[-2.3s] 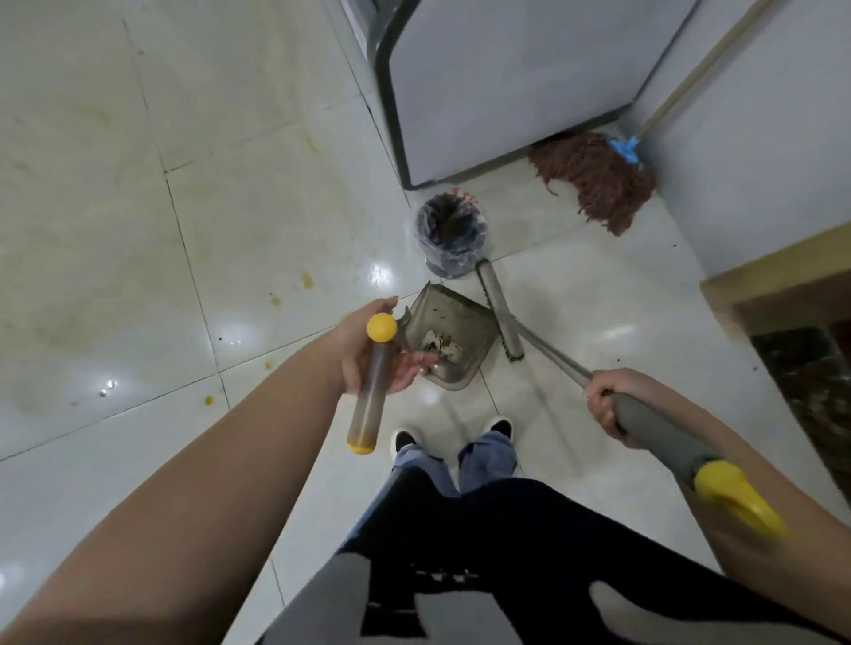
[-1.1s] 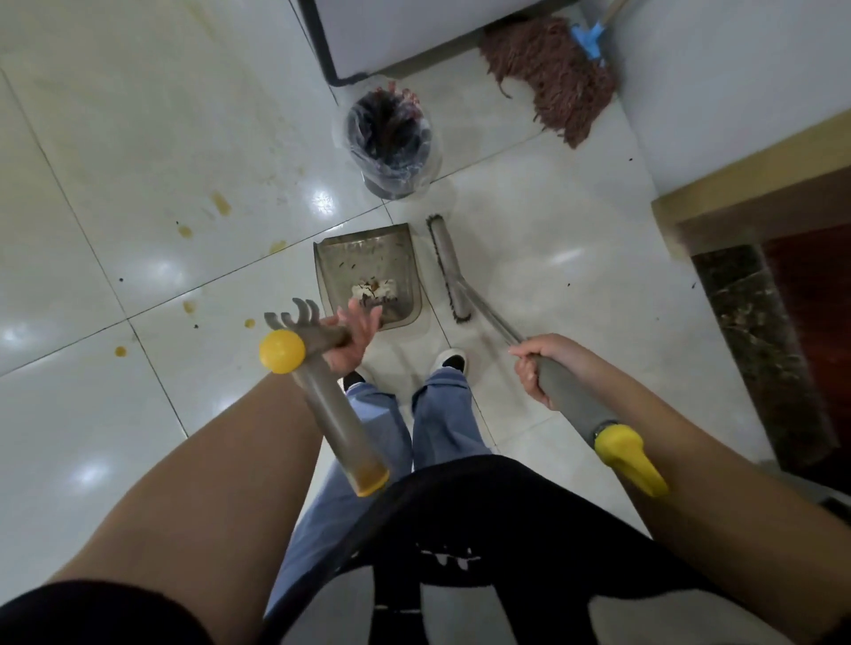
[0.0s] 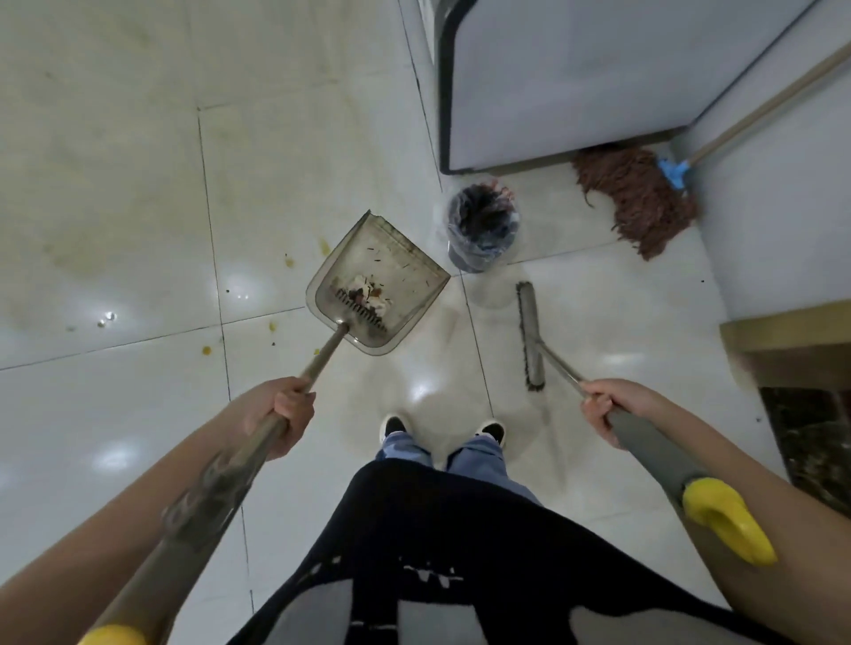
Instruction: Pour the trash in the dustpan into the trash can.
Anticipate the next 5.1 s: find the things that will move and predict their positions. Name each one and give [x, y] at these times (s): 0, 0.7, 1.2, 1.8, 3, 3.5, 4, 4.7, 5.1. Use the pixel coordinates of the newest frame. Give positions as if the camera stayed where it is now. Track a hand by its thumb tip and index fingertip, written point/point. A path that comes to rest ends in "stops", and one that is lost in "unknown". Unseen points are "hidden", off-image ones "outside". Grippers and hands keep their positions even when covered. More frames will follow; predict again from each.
gray long-handled dustpan: [375, 286] [442, 172] [577, 173] [642, 143] [622, 98] [643, 111] [636, 103] [615, 153] [647, 114]
gray broom with yellow tip: [572, 375] [662, 306] [749, 305] [751, 325] [724, 292] [738, 283] [728, 287] [702, 313] [738, 294]
pile of trash scraps: [364, 295] [432, 192] [565, 187] [636, 143] [590, 148] hidden hidden hidden hidden
left hand: [309, 384]/[285, 382] [361, 284]/[346, 293] [500, 277]/[526, 277] [550, 259]/[563, 267] [481, 241]/[463, 249] [489, 262]/[473, 276] [467, 297]/[448, 304] [466, 320]/[445, 322] [477, 273]/[462, 271]
right hand: [578, 382]/[596, 389] [673, 334]/[707, 348] [749, 333]/[801, 338] [741, 353]/[789, 361] [724, 326]/[771, 327] [730, 312]/[778, 311] [723, 319]/[773, 318] [700, 339]/[741, 336] [737, 323]/[781, 327]

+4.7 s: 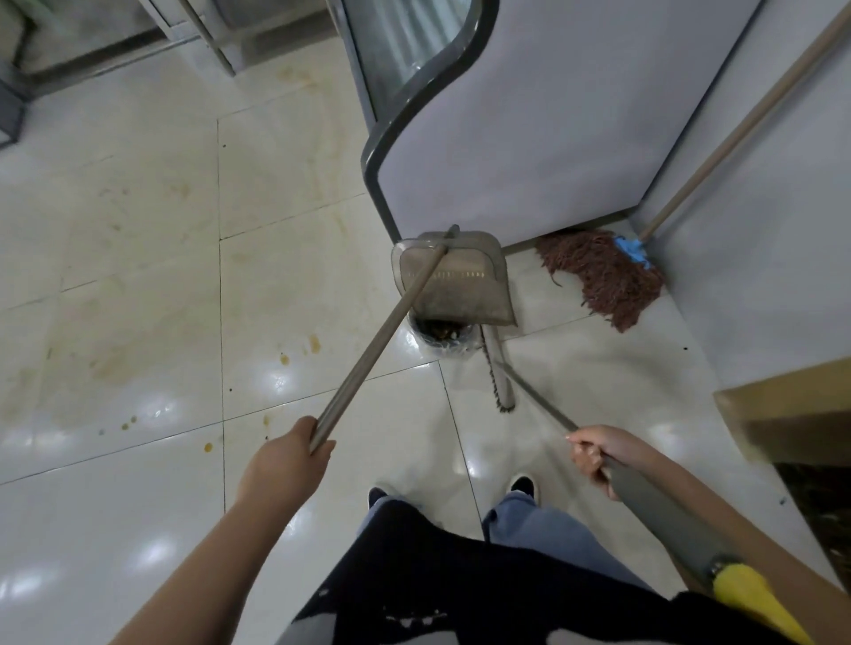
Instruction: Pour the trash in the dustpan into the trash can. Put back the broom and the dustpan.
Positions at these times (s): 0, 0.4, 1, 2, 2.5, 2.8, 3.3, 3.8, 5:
gray long-handled dustpan: [452, 278] [451, 246] [525, 203] [543, 301] [524, 309] [524, 313] [524, 321] stops
gray broom with yellow tip: [555, 412] [576, 391] [630, 381] [737, 276] [668, 233] [633, 211] [581, 179] [533, 154] [495, 124]
left hand: [327, 433]/[312, 436] [321, 395]/[312, 393] [372, 358]/[364, 359] [558, 275]/[584, 272] [539, 262]/[539, 276] unknown
right hand: [564, 437]/[580, 437] [589, 421]/[611, 427] [643, 410]/[661, 427] [761, 264]/[765, 277] unknown

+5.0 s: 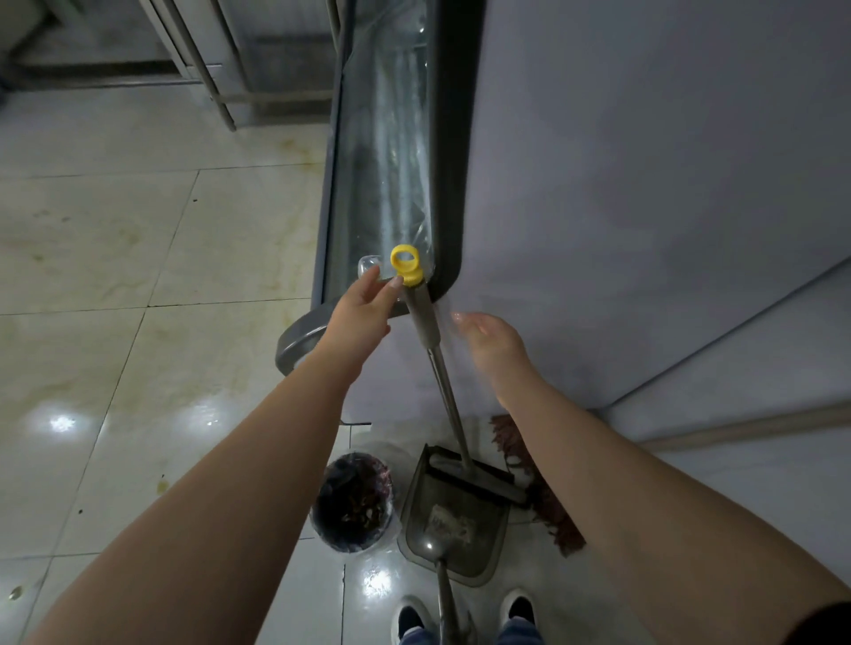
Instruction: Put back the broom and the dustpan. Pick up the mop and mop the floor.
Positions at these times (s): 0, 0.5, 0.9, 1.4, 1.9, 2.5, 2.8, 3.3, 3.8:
brown string mop with long handle: [539, 485] [539, 485] [539, 485] [539, 485] [637, 461] [669, 465] [750, 494] outside outside
left hand: [398, 272]/[379, 258] [420, 332]/[423, 329] [696, 359]/[683, 367] outside [848, 353]/[807, 334] [796, 338]/[770, 315] outside outside unknown
right hand: [453, 310]/[455, 329] [488, 328]/[480, 346] [822, 392]/[769, 408] outside outside outside unknown

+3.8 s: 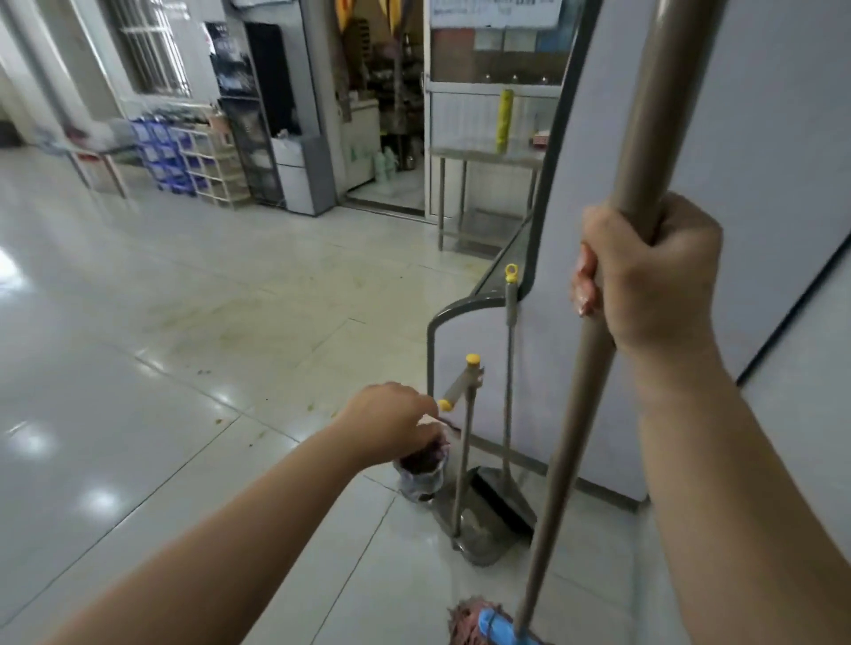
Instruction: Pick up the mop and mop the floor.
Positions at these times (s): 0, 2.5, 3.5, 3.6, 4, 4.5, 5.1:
brown string mop with long handle: [512, 625] [139, 572] [110, 550] [101, 530] [152, 352] [254, 302] [253, 423]
left hand: [445, 414]/[442, 402] outside outside outside outside [99, 517]/[75, 542] [47, 556]/[21, 579]
right hand: [576, 208]/[595, 247] outside outside outside [64, 528]/[64, 532] [157, 424]/[149, 427] [118, 523]/[104, 531]

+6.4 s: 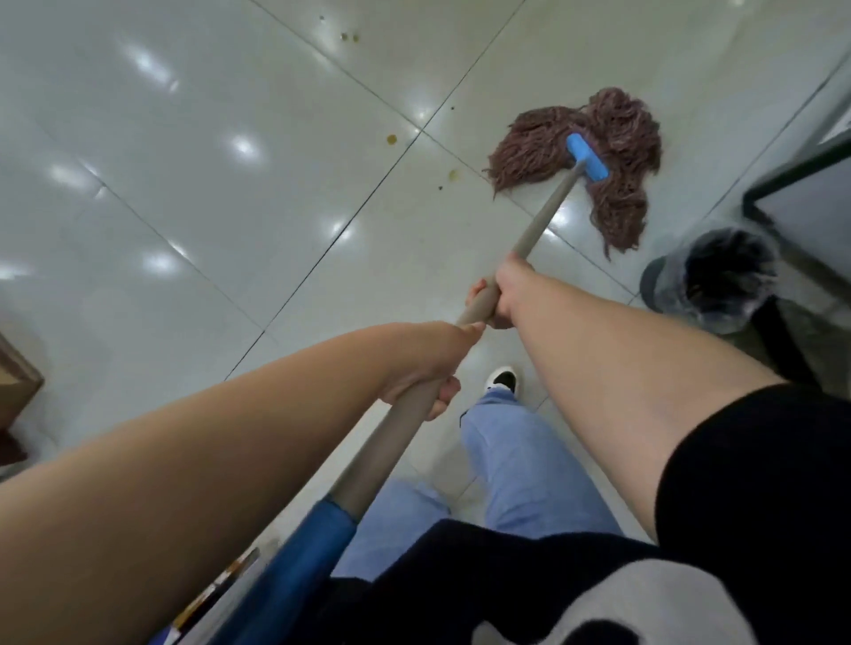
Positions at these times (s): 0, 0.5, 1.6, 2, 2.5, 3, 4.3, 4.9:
brown string mop with long handle: [585, 160] outside outside outside outside outside outside outside
left hand: [487, 324]/[453, 369] [639, 37]/[606, 66] outside outside outside outside outside outside
right hand: [494, 259]/[488, 276] [610, 55]/[599, 63] outside outside outside outside outside outside

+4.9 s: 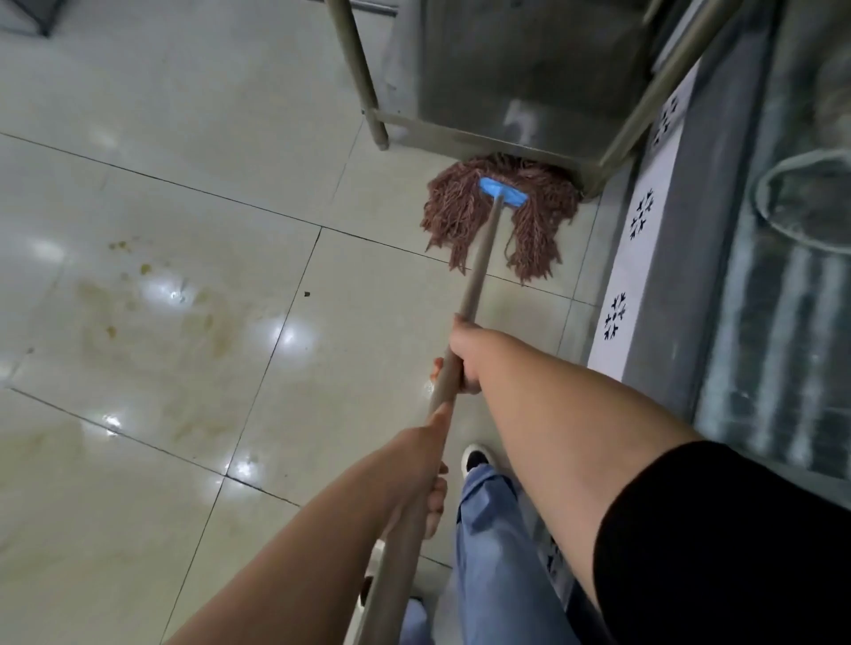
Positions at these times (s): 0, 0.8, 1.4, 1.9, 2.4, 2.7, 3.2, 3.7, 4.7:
brown string mop with long handle: [503, 194] [261, 570] [276, 522] [417, 217] [361, 394] outside [290, 597] [457, 331] outside
left hand: [451, 402]/[450, 475] outside outside [402, 399]/[390, 460] outside outside outside [401, 524]/[380, 593] outside
right hand: [450, 314]/[443, 352] [239, 626]/outside [259, 580]/outside [403, 311]/[396, 347] [329, 502]/[329, 500] outside [278, 632]/outside [437, 396]/[432, 419] outside

